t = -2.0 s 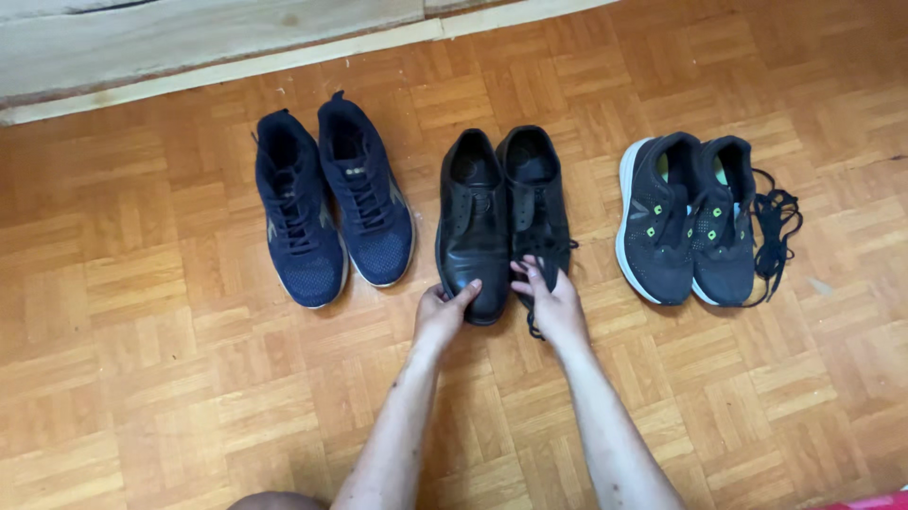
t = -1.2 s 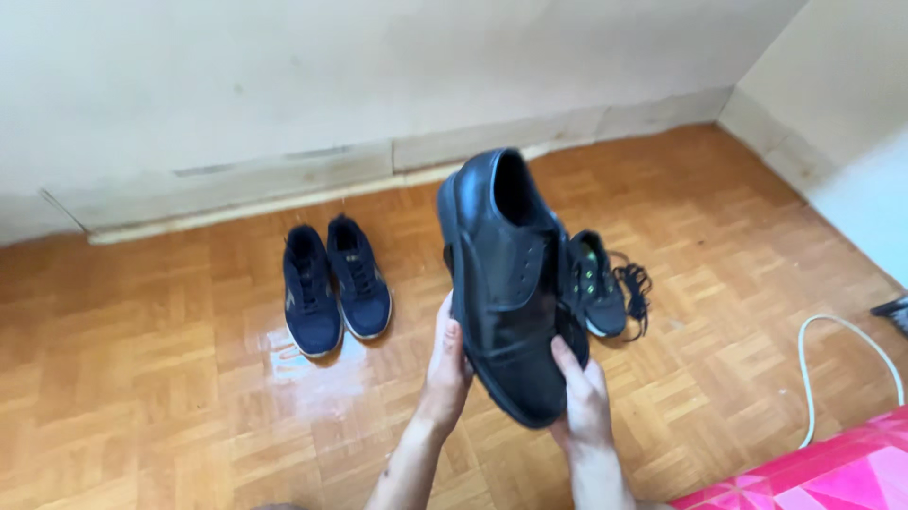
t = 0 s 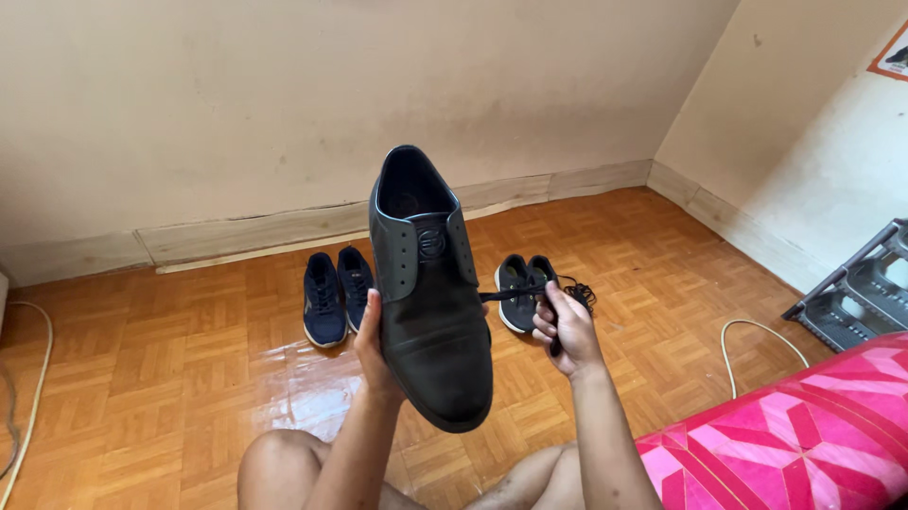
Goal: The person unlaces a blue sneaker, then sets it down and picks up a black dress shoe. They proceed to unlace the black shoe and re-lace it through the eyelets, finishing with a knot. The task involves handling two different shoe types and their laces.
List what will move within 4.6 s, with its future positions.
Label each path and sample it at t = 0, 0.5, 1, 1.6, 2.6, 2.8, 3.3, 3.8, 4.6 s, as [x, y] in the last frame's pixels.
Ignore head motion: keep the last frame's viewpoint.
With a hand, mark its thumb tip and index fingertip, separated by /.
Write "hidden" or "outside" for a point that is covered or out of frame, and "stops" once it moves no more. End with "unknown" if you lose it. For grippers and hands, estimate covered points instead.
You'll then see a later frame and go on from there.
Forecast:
black leather dress shoe: [430, 290] [435, 275] [428, 272] [409, 257] [354, 250] [357, 244] [390, 239] [408, 245] [318, 216]
black shoelace: [528, 295] [495, 330] [520, 294] [475, 307] [490, 307] [467, 325] [476, 294] [458, 291] [408, 243]
black shoelace: [539, 297] [540, 289] [540, 278] [494, 312] [590, 318] [558, 335] [472, 326] stops
left hand: [372, 293]/[427, 275] [378, 275]/[436, 262] [372, 271]/[432, 258] [353, 267]/[417, 254] [293, 265]/[373, 239] [298, 247]/[352, 225] [340, 238]/[382, 223] [361, 240]/[400, 230] [277, 227]/[352, 219]
right hand: [552, 281]/[544, 299] [505, 329]/[490, 324] [573, 267]/[553, 277] [477, 310]/[499, 253] [607, 298]/[604, 298] [573, 303]/[567, 297] [502, 284]/[498, 277] [452, 275]/[445, 268] [497, 283]/[498, 275]

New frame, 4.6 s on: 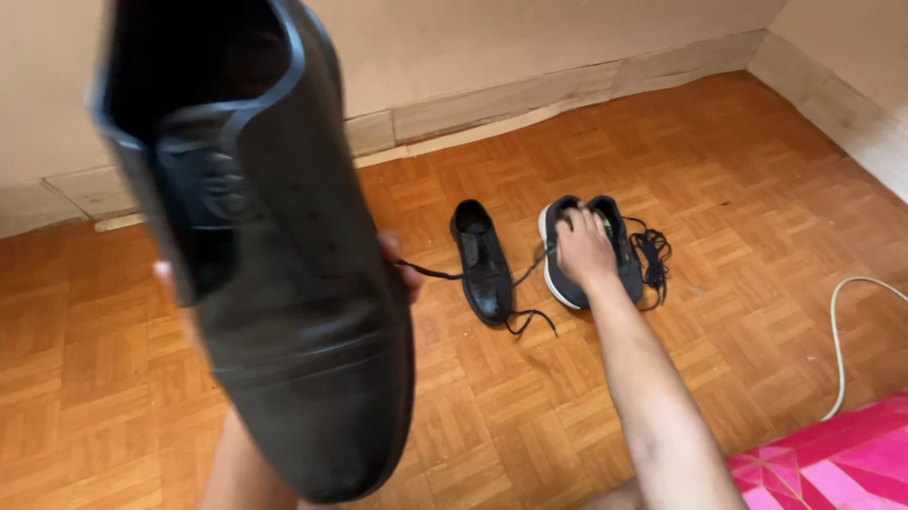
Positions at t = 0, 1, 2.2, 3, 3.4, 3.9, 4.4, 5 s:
black leather dress shoe: [263, 241] [259, 201] [335, 219] [557, 466] [581, 392] [588, 359] [570, 330] [584, 348]
black shoelace: [447, 275] [447, 222] [668, 263] outside [808, 464] outside outside outside
black shoelace: [529, 320] [533, 309] [563, 352] stops
left hand: [179, 275]/[333, 239] [254, 197]/[374, 152] [7, 231]/[342, 77] [369, 444]/[679, 418] [431, 374]/[615, 335] [481, 364]/[605, 326] [527, 367]/[576, 308] [550, 390]/[594, 331]
right hand: [559, 239]/[562, 227] [563, 315]/[572, 312] [694, 247]/[680, 247] [667, 502]/[723, 503] [750, 441]/[753, 432] outside/[844, 392] outside outside/[816, 492]

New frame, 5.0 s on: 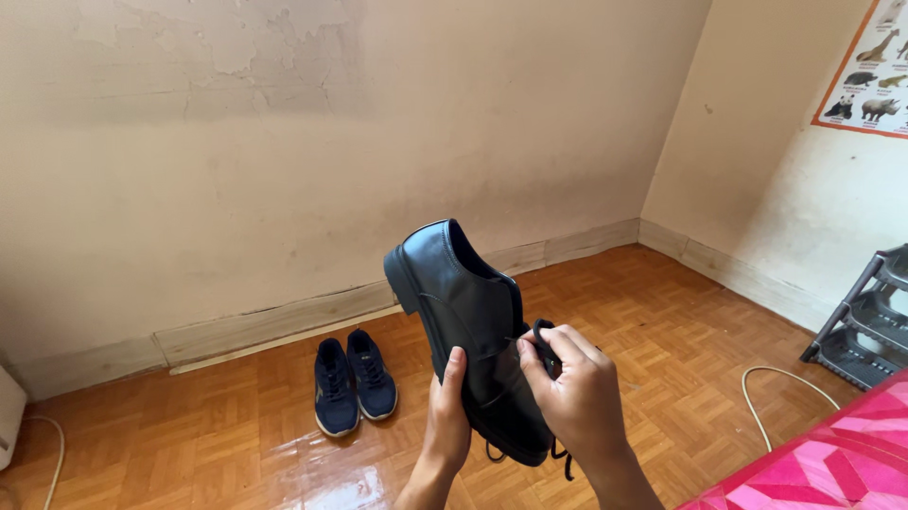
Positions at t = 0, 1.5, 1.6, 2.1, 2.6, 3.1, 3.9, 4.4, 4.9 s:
black leather dress shoe: [471, 340] [468, 361] [470, 366] [472, 366] [455, 370] [463, 376] [469, 400] [455, 429] [460, 441]
black shoelace: [546, 348] [521, 372] [520, 374] [522, 370] [448, 418] [441, 395] [497, 316] [483, 398] [436, 422]
left hand: [453, 351]/[480, 341] [453, 390]/[472, 368] [453, 392]/[474, 371] [443, 387]/[478, 373] [413, 372]/[447, 356] [426, 382]/[460, 371] [432, 406]/[462, 396] [422, 433]/[452, 426] [435, 450]/[464, 448]
right hand: [523, 342]/[530, 341] [497, 382]/[507, 378] [496, 381]/[504, 376] [510, 377]/[506, 373] [507, 348]/[523, 319] [457, 369]/[458, 354] [529, 266]/[535, 267] [486, 368]/[486, 363] [460, 388]/[465, 380]

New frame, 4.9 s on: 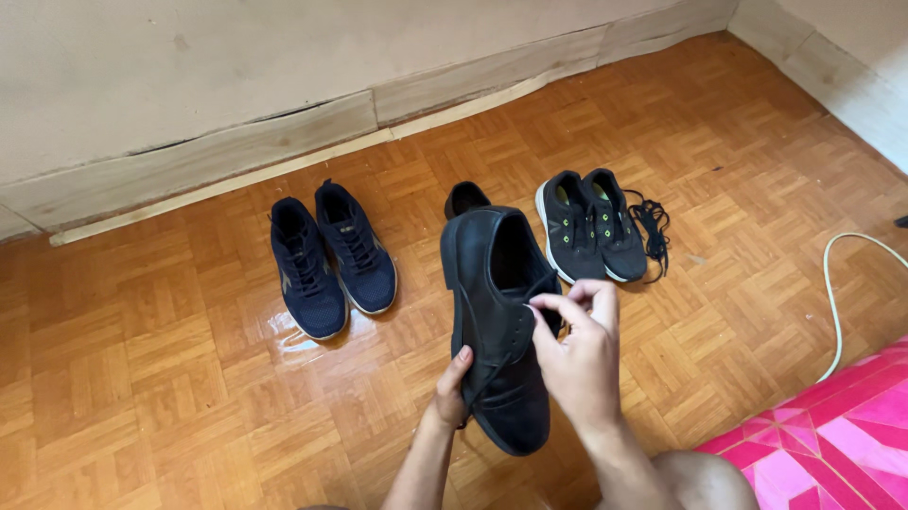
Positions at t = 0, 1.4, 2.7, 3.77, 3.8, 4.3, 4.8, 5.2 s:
black leather dress shoe: [499, 333] [511, 337] outside outside outside outside [668, 506] [669, 495]
black shoelace: [490, 368] [678, 401] outside outside outside outside outside outside
left hand: [466, 348]/[502, 338] [446, 348]/[489, 310] outside/[700, 467] outside/[646, 476] outside/[645, 475] outside/[651, 470] outside/[666, 466] outside/[665, 458]
right hand: [528, 311]/[539, 300] [896, 340]/[870, 311] unknown

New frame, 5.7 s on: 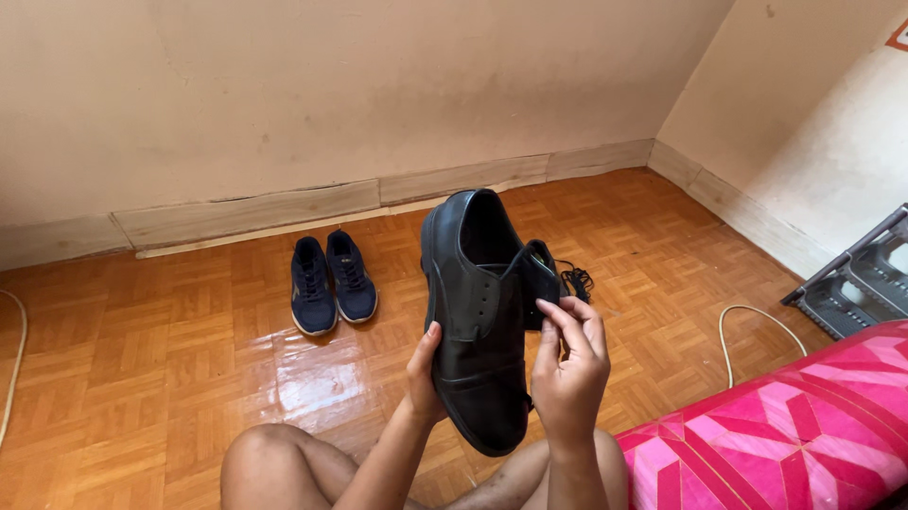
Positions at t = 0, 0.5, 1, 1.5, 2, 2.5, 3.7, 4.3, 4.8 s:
black leather dress shoe: [477, 323] [472, 322] [465, 332] [462, 379] [470, 388] [457, 366] [479, 395] [457, 408] [457, 410]
black shoelace: [533, 306] [527, 336] [519, 355] [629, 225] [589, 229] [494, 322] [517, 304] [532, 252] [526, 235]
left hand: [433, 323]/[482, 311] [425, 314]/[477, 305] [426, 314]/[480, 313] [417, 350]/[463, 350] [424, 357]/[472, 352] [410, 348]/[464, 343] [431, 372]/[479, 372] [420, 384]/[465, 385] [419, 389]/[471, 391]
right hand: [545, 321]/[541, 306] [524, 307]/[531, 301] [506, 303]/[516, 292] [741, 80]/[751, 85] [652, 88]/[656, 90] [497, 296]/[507, 315] [494, 246]/[500, 245] [570, 163]/[557, 171] [581, 138]/[572, 135]

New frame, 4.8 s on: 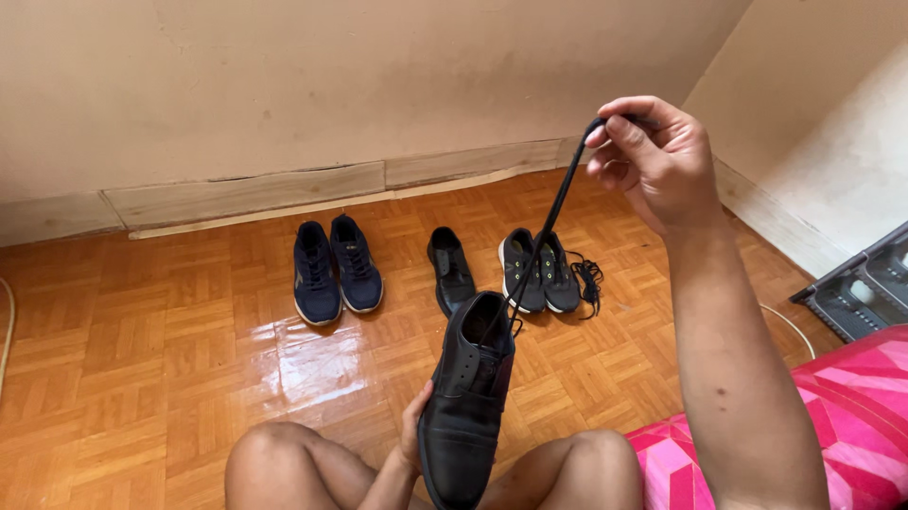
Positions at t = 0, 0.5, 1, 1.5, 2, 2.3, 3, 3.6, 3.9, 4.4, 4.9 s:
black leather dress shoe: [467, 399] [472, 401] [475, 397] [471, 381] [471, 384] [470, 390] [472, 393] [469, 387] [478, 396] [482, 390] [488, 385]
black shoelace: [550, 224] [570, 224] [528, 205] [499, 331] [490, 335] [492, 333] [494, 336] [491, 337] [501, 324] [549, 247] [567, 228]
left hand: [428, 378]/[481, 381] [430, 380]/[487, 382] [434, 379]/[480, 369] [428, 367]/[483, 365] [429, 370]/[484, 368] [429, 369]/[481, 365] [433, 374]/[474, 364] [426, 375]/[478, 370] [438, 381]/[487, 380] [442, 377]/[499, 376] [445, 377]/[512, 379]
right hand: [617, 119]/[607, 115] [660, 79]/[642, 103] [578, 163]/[596, 136] [509, 329]/[518, 325] [491, 333]/[500, 323] [493, 322]/[497, 317] [499, 303]/[504, 303] [487, 322]/[503, 326] [495, 300]/[497, 307] [592, 127]/[571, 153] [626, 91]/[596, 98]

